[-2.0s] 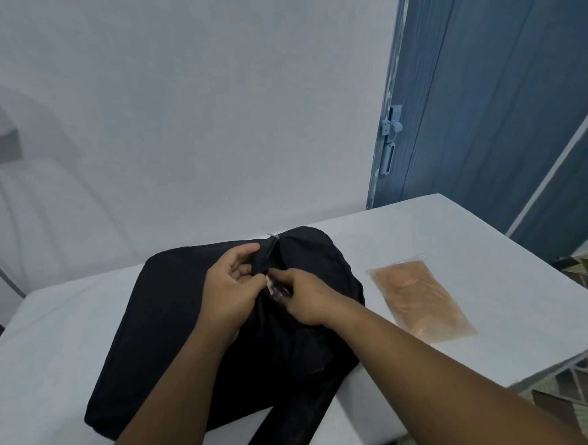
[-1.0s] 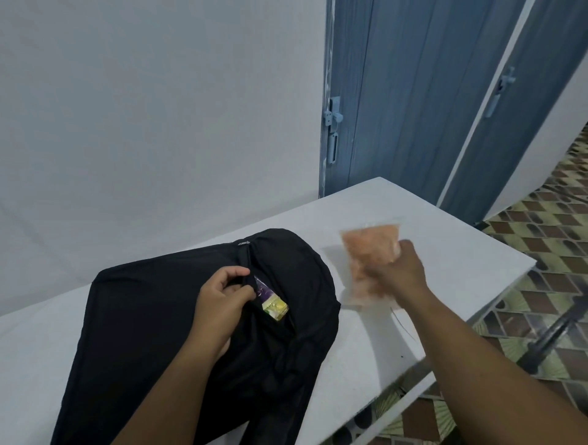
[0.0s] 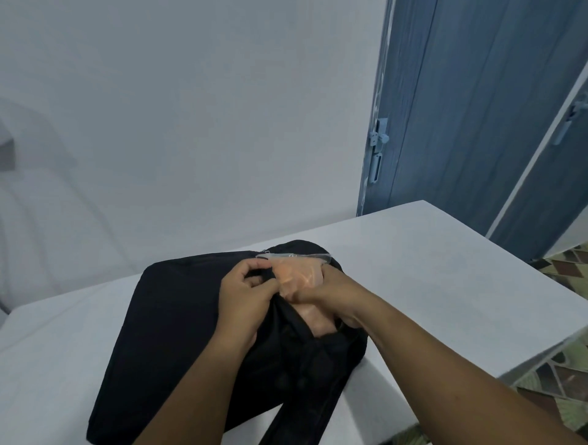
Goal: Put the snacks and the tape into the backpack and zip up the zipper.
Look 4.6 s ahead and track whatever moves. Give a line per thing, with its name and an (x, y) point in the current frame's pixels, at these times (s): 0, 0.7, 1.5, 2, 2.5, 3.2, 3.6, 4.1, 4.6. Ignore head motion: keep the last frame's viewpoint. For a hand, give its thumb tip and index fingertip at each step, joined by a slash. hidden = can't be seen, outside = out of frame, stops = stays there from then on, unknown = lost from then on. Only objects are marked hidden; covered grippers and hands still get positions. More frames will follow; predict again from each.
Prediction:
black backpack: (230, 339) (239, 335) (252, 326) (256, 325) (250, 333) (242, 333) (234, 332) (240, 336) (241, 334)
clear bag of orange snacks: (301, 289) (306, 273) hidden hidden hidden hidden hidden hidden hidden
left hand: (279, 285)/(274, 265) (269, 271)/(269, 252) (272, 251)/(265, 265) (297, 263)/(291, 284) (273, 246)/(282, 245) (277, 267)/(281, 270) (280, 262)/(282, 264) (290, 271)/(287, 271) (280, 261)/(278, 258)
right hand: (283, 298)/(291, 273) (319, 263)/(340, 282) (277, 269)/(274, 274) (297, 262)/(301, 262) (292, 257)/(283, 260) (336, 304)/(326, 311) (336, 342)/(331, 341) (314, 253)/(302, 253) (272, 260)/(259, 265)

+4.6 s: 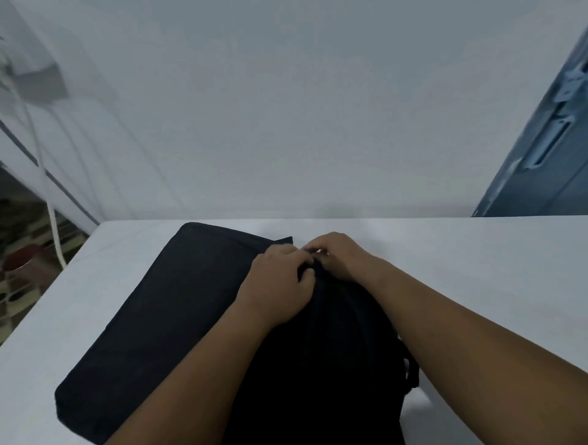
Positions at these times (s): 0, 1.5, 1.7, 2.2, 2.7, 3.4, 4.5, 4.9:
black backpack: (239, 339) (211, 352) (213, 358) (194, 409) (213, 418) (238, 399) (243, 334) (266, 313)
left hand: (311, 269)/(314, 260) outside/(415, 438) (382, 442)/outside outside outside outside (157, 300)/(155, 279) (181, 256)/(205, 286)
right hand: (313, 254)/(297, 254) outside outside outside outside (402, 417)/(403, 444) (285, 350)/(340, 327) (332, 306)/(360, 301)

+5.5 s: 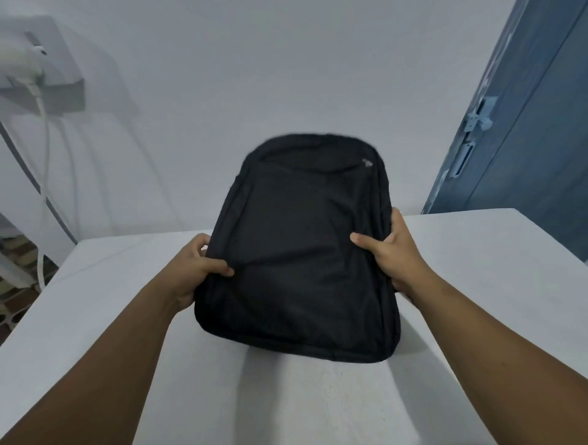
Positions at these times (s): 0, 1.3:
black backpack: (301, 250) (308, 143)
left hand: (230, 276)/(227, 253) (265, 174)/(244, 162)
right hand: (350, 235)/(367, 212) (350, 162)/(365, 147)

